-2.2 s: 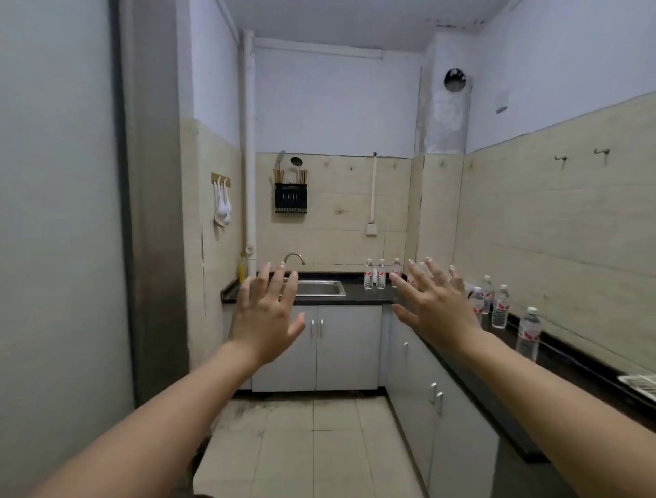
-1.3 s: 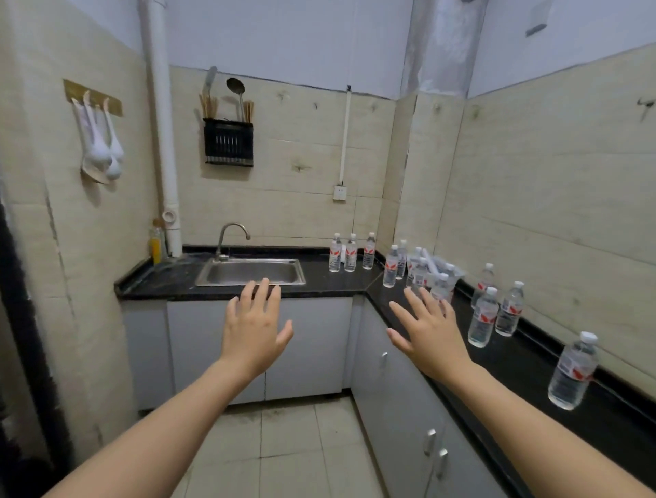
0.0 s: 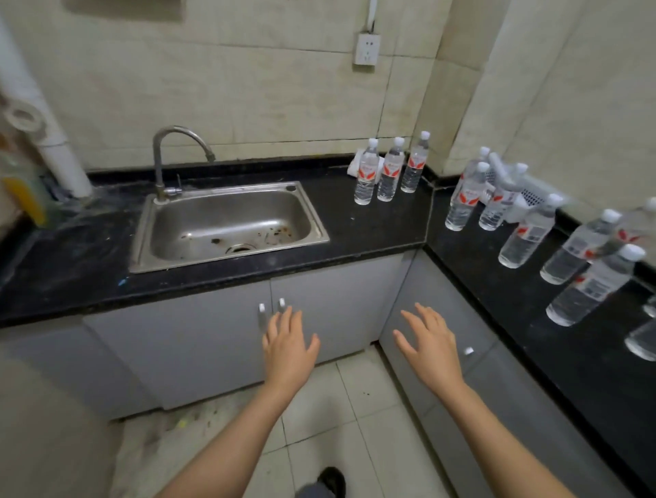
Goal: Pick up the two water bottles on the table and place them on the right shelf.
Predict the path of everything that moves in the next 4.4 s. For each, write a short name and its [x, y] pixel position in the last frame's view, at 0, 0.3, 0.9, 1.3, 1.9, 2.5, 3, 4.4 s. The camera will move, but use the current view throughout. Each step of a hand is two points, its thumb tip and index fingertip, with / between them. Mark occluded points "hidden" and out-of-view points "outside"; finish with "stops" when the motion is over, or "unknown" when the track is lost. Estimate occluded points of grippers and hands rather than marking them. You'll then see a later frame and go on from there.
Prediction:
clear water bottle with red label: [367, 173] [367, 173] [367, 173] [367, 173] [366, 170] [364, 172] [365, 173] outside
clear water bottle with red label: [391, 169] [391, 169] [391, 169] [391, 169] [390, 170] [396, 177] [398, 179] outside
left hand: [313, 328]/[296, 304] [346, 258]/[333, 242] [354, 200]/[343, 194] [373, 187]/[350, 173] [382, 175]/[355, 170] [377, 180]/[356, 174] [375, 187]/[361, 178] outside
right hand: [395, 330]/[402, 309] [398, 255]/[405, 242] [396, 199]/[401, 194] [398, 191]/[406, 185] [380, 178]/[396, 166] [392, 187]/[390, 175] [385, 187]/[401, 181] outside

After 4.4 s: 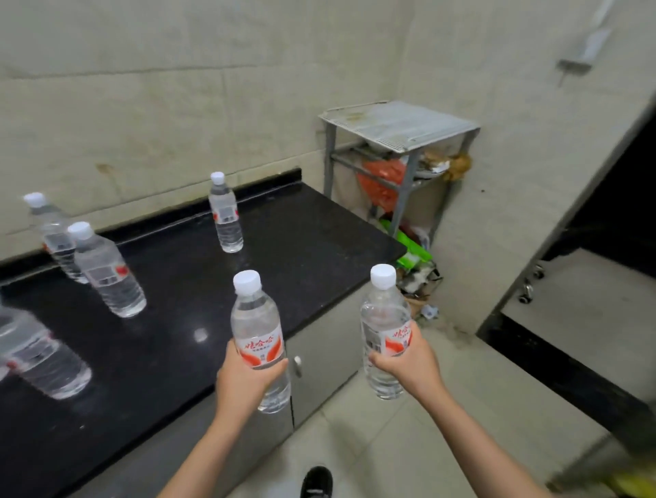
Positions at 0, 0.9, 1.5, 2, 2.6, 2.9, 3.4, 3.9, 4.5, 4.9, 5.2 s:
clear water bottle with red label: [259, 342] [455, 217] [436, 150] [409, 83] [373, 85] [370, 92] [371, 94] [366, 94] [366, 94] hidden hidden
clear water bottle with red label: [385, 333] [550, 225] [516, 144] [496, 79] [424, 65] [413, 72] [407, 73] [419, 64] hidden hidden hidden
left hand: [287, 363]/[260, 341] [492, 219]/[464, 210] [481, 149]/[460, 138] [452, 84]/[440, 73] [412, 75]/[392, 74] [399, 83]/[385, 78] [399, 90]/[386, 77] [378, 90]/[357, 78] [394, 129]/[380, 125] [458, 178]/[448, 177] [580, 238]/[588, 246]
right hand: [366, 357]/[388, 330] [537, 236]/[543, 229] [503, 160]/[509, 147] [479, 93]/[485, 83] [415, 74]/[420, 71] [402, 78]/[407, 74] [400, 84]/[404, 78] [399, 76]/[400, 61] [394, 110]/[383, 101] [430, 148]/[414, 139] [484, 198]/[465, 191]

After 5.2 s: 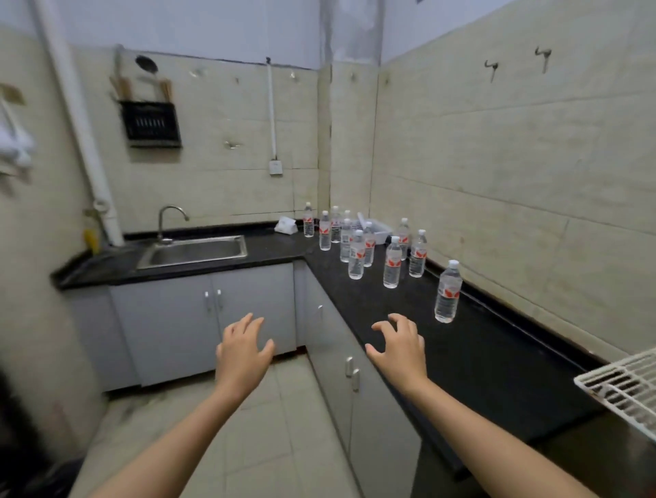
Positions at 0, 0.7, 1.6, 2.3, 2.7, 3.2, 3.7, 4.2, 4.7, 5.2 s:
clear water bottle with red label: [309, 220] [309, 220] [309, 220] [309, 220] [309, 220] [309, 220] [309, 220] [310, 220] [308, 222] [311, 239]
clear water bottle with red label: [325, 231] [325, 231] [325, 231] [325, 231] [325, 231] [325, 231] [326, 229] [328, 233] [326, 234] [322, 246]
left hand: [269, 336]/[259, 313] [147, 304]/[144, 289] [172, 252]/[168, 248] [271, 237]/[270, 236] [278, 245]/[276, 245] [292, 236]/[291, 236] [306, 230]/[299, 227] [313, 223]/[308, 219] [311, 225]/[308, 223] [311, 242]/[313, 241]
right hand: [366, 341]/[373, 321] [241, 296]/[249, 288] [228, 245]/[235, 239] [302, 235]/[308, 233] [308, 244]/[314, 243] [317, 237]/[332, 234] [317, 230]/[330, 233] [318, 234]/[332, 238] [316, 234]/[331, 239] [316, 248]/[325, 248]

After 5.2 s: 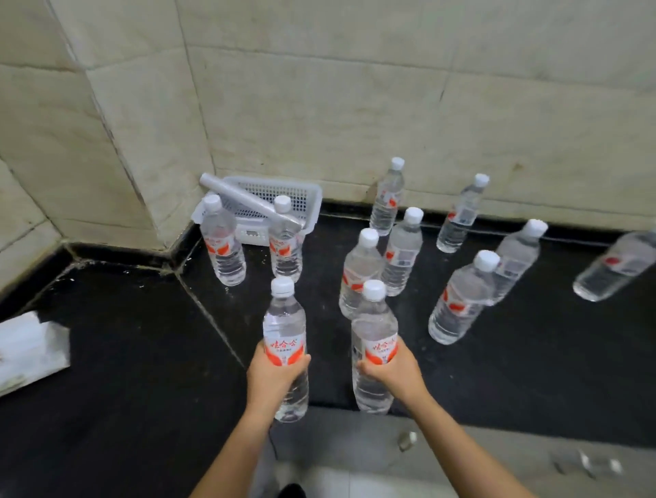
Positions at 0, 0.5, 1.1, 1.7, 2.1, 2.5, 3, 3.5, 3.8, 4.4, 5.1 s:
clear water bottle with red label: [285, 349] [553, 495] outside outside outside outside outside outside outside outside outside
clear water bottle with red label: [374, 347] outside outside outside outside outside outside outside outside outside outside
left hand: [309, 360]/[285, 344] outside/[548, 485] outside outside outside outside outside outside outside outside outside
right hand: [357, 364]/[373, 342] outside outside outside outside outside outside outside outside outside outside

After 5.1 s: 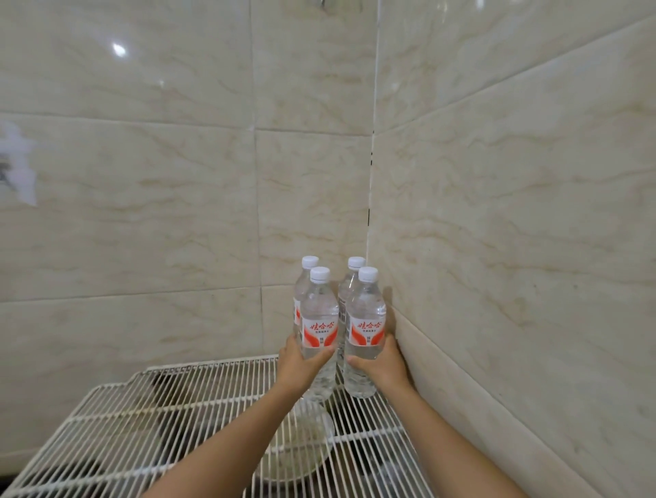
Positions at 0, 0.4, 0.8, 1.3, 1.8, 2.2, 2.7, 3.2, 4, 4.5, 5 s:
left hand: [338, 344]/[307, 329] [270, 380]/[244, 360] [87, 447]/[80, 434] unknown
right hand: [341, 359]/[369, 334] [313, 378]/[343, 328] [188, 443]/[207, 386] unknown

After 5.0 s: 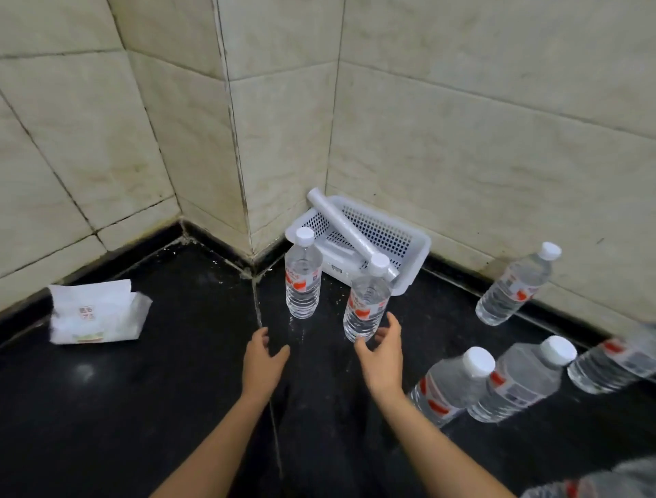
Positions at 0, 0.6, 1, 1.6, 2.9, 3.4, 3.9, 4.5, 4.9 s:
clear water bottle with red label: [302, 274] [306, 266] [307, 273] [291, 363] hidden hidden hidden hidden hidden
clear water bottle with red label: [367, 300] [367, 297] [368, 302] [370, 404] hidden hidden hidden hidden hidden
left hand: [289, 348]/[268, 328] [322, 294]/[299, 256] [322, 297]/[299, 274] [312, 384]/[287, 355] unknown
right hand: [352, 338]/[381, 312] [342, 297]/[390, 292] [346, 303]/[379, 302] [342, 417]/[371, 389] unknown

